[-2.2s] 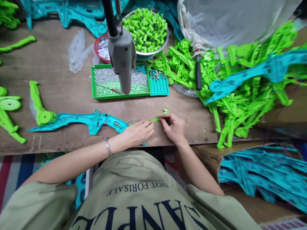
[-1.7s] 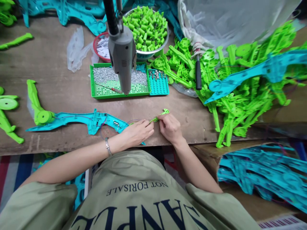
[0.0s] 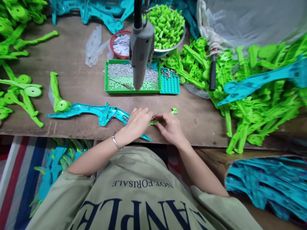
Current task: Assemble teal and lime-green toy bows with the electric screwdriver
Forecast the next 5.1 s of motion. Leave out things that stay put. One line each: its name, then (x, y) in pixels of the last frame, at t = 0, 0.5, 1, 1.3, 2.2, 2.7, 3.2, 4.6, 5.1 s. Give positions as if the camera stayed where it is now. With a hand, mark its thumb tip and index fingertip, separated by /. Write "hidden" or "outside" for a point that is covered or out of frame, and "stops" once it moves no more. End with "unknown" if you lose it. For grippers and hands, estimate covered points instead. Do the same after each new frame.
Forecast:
left hand: (150, 118)/(150, 119) (145, 131)/(145, 134) (142, 123)/(141, 126) (142, 124)/(143, 127) (142, 124)/(142, 128) (138, 126)/(137, 129) (131, 120)/(131, 123) (125, 117)/(127, 120) (124, 120)/(127, 122)
right hand: (156, 122)/(154, 119) (155, 122)/(153, 125) (157, 124)/(150, 125) (158, 124)/(150, 126) (151, 128)/(146, 130) (147, 127)/(142, 125) (147, 127)/(142, 125) (135, 127)/(130, 123) (135, 127)/(130, 124)

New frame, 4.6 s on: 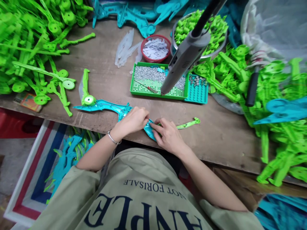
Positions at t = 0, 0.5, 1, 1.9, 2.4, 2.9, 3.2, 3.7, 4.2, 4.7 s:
translucent plastic blade insert: hidden hidden hidden hidden hidden hidden (259, 35) (239, 83) (189, 137) (192, 139)
translucent plastic blade insert: hidden hidden hidden hidden hidden hidden hidden (223, 77) (215, 93) (215, 93)
translucent plastic blade insert: hidden hidden hidden hidden hidden hidden hidden (245, 55) (236, 66) (236, 66)
left hand: (145, 119)/(146, 121) (144, 121)/(147, 124) (151, 120)/(153, 114) (148, 114)/(147, 118) (143, 115)/(142, 120) (140, 116)/(142, 121) (143, 115)/(144, 120) (152, 115)/(152, 117) (171, 149)/(168, 151) (158, 138)/(164, 131)
right hand: (154, 130)/(149, 125) (154, 130)/(148, 126) (154, 130)/(148, 126) (200, 109)/(193, 107) (276, 32)/(291, 14) unknown

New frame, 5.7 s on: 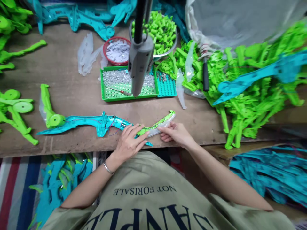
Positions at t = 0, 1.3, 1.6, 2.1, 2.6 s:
right hand: (156, 128)/(163, 130) (167, 112)/(172, 115) (151, 126)/(151, 127) (153, 126)/(152, 128) (152, 124)/(150, 125)

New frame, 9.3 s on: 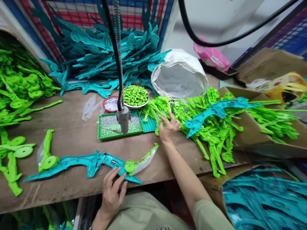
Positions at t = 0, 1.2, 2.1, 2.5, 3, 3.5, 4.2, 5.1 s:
lime-green limb cover with disc end: hidden (150, 154) (181, 99) hidden hidden hidden hidden hidden
lime-green limb cover with disc end: hidden (156, 123) (156, 123) (156, 123) (156, 123) (156, 123) (156, 123) (173, 116)
left hand: (123, 179)/(125, 175) (140, 173)/(133, 159) (132, 163)/(134, 155) (128, 167)/(131, 160) (127, 168)/(130, 162) (127, 171)/(130, 164) (124, 173)/(128, 166) (124, 175)/(129, 168)
right hand: (163, 121)/(159, 117) (170, 150)/(171, 142) (188, 111)/(192, 113) (171, 117)/(170, 113) (179, 114)/(178, 112) (168, 115)/(166, 112) (177, 105)/(176, 103) (171, 119)/(171, 116)

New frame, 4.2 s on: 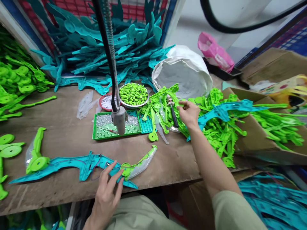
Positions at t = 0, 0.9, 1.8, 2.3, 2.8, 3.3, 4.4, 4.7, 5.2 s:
lime-green limb cover with disc end: (153, 124) (173, 117) (151, 180) (145, 178) (141, 181) (168, 186) (167, 185) (167, 183) (166, 182)
left hand: (119, 178)/(123, 171) (119, 180)/(124, 173) (138, 196)/(143, 187) (134, 193)/(139, 183) (129, 194)/(133, 189) (132, 167)/(132, 168) (131, 165)/(133, 170) (129, 166)/(133, 170) (127, 167)/(134, 169)
right hand: (178, 106)/(177, 103) (171, 120)/(171, 117) (166, 163)/(168, 160) (161, 161)/(163, 160) (156, 165)/(156, 163) (169, 155)/(166, 151) (141, 164)/(139, 166) (140, 164)/(138, 166) (141, 164)/(138, 168)

